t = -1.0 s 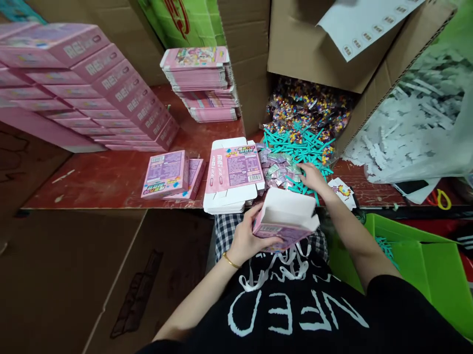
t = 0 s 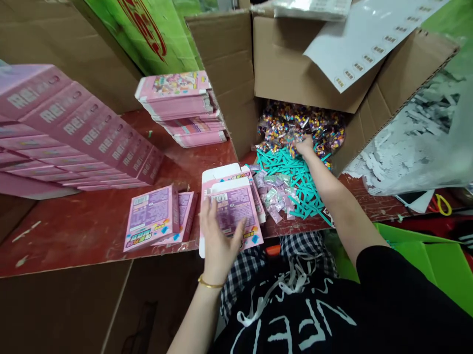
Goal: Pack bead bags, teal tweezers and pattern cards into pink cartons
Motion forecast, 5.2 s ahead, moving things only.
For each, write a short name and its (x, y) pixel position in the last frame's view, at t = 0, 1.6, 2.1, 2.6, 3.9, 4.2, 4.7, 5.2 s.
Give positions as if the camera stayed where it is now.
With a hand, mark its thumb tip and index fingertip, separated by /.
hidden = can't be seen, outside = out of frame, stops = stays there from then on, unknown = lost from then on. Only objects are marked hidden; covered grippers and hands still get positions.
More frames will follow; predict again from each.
white pattern card: hidden (384, 167) (357, 166) (350, 218) (292, 216) (298, 220) (284, 233) (227, 183)
teal tweezers: hidden hidden hidden hidden (297, 205) (307, 217) (294, 221) (234, 184)
left hand: (246, 222)/(217, 198) (306, 233)/(304, 235) (308, 234)/(306, 233) (295, 224)/(300, 226) (294, 218)/(289, 212) (310, 232)/(297, 216) (293, 252)/(285, 220) (242, 231)/(208, 213)
right hand: (294, 140)/(303, 135) (386, 165)/(384, 169) (359, 163)/(367, 163) (357, 202)/(358, 208) (307, 219)/(306, 220) (309, 226)/(304, 223) (284, 229)/(282, 208) (224, 181)/(228, 169)

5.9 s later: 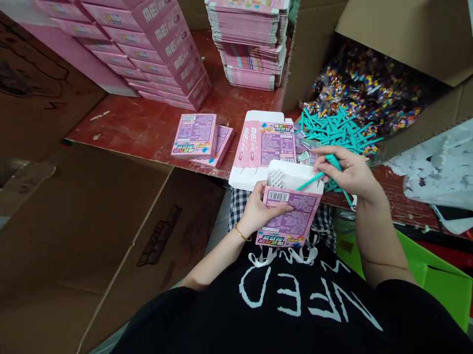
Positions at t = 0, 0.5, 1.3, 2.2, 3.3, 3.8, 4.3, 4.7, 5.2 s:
pink carton: (288, 211) (294, 227) (288, 236) (255, 222) (197, 135) (202, 132) stops
pink carton: (265, 145) (265, 145) (265, 145) (265, 145) (265, 145) (267, 145) (283, 166) (299, 223) (299, 224)
left hand: (292, 209)/(274, 191) (296, 214)/(281, 189) (287, 209)/(275, 194) (235, 208)/(221, 179) (183, 123)/(184, 132) (274, 160)/(256, 137) (272, 180)/(266, 163) (302, 190)/(294, 192) (297, 186)/(292, 189)
right hand: (313, 170)/(304, 155) (301, 200)/(293, 201) (304, 211)/(320, 193) (304, 206)/(309, 186) unknown

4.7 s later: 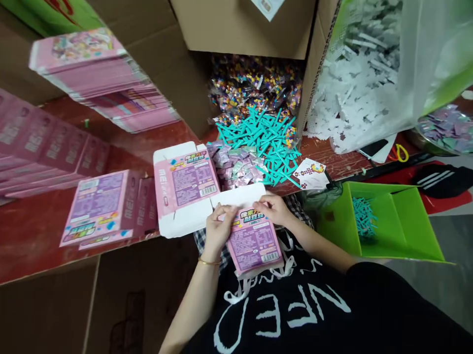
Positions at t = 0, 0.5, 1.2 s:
pink carton: (251, 239) (254, 237) (273, 249)
left hand: (236, 207)/(234, 211) (229, 207)/(230, 211) (235, 255)/(217, 229)
right hand: (253, 205)/(255, 207) (245, 199)/(246, 198) (273, 238)/(268, 237)

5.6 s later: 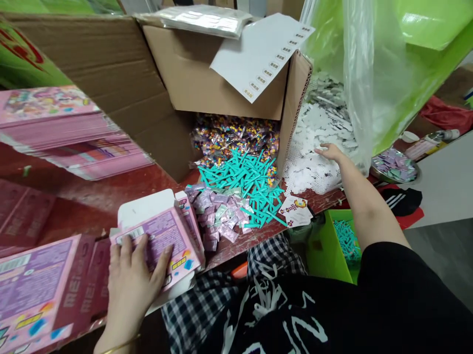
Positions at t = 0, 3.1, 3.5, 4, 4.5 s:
pink carton: (157, 246) (167, 253) (167, 253) (167, 253) (162, 252)
left hand: (171, 248)/(150, 226) (232, 283)/(233, 279) (238, 276)/(243, 271) (220, 303)/(225, 284) (172, 267)/(120, 267)

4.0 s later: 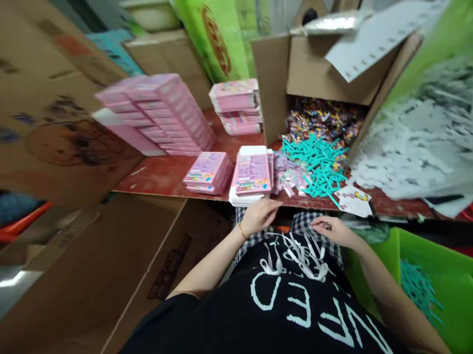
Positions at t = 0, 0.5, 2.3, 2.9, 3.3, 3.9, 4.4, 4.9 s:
left hand: (273, 208)/(278, 201) (253, 179)/(234, 166) (247, 161)/(232, 149) (294, 205)/(299, 197) (293, 213)/(297, 206) (295, 214)/(299, 207) (294, 216)/(297, 210) (290, 214)/(293, 208)
right hand: (310, 224)/(306, 223) (249, 154)/(250, 148) (295, 161)/(296, 157) (395, 203)/(392, 212) (391, 228)/(405, 220) (388, 221)/(394, 206) (413, 210)/(411, 217) (375, 188)/(377, 193)

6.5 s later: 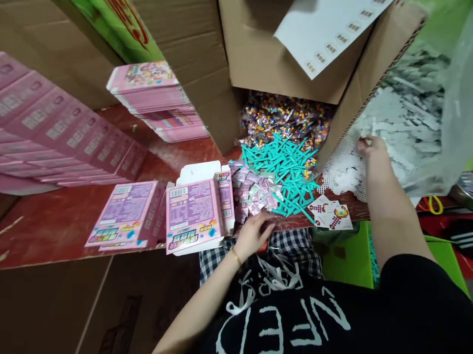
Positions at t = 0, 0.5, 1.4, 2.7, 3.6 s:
white pattern card: (354, 191) (352, 197) (260, 231) (261, 236) (185, 181)
bag of colorful beads: hidden hidden (263, 256) (258, 263) hidden
teal tweezers: hidden hidden hidden (260, 225) (191, 173)
left hand: (276, 223)/(278, 214) (310, 182)/(308, 175) (265, 233)/(259, 223) (268, 248)/(258, 224) (198, 223)/(166, 208)

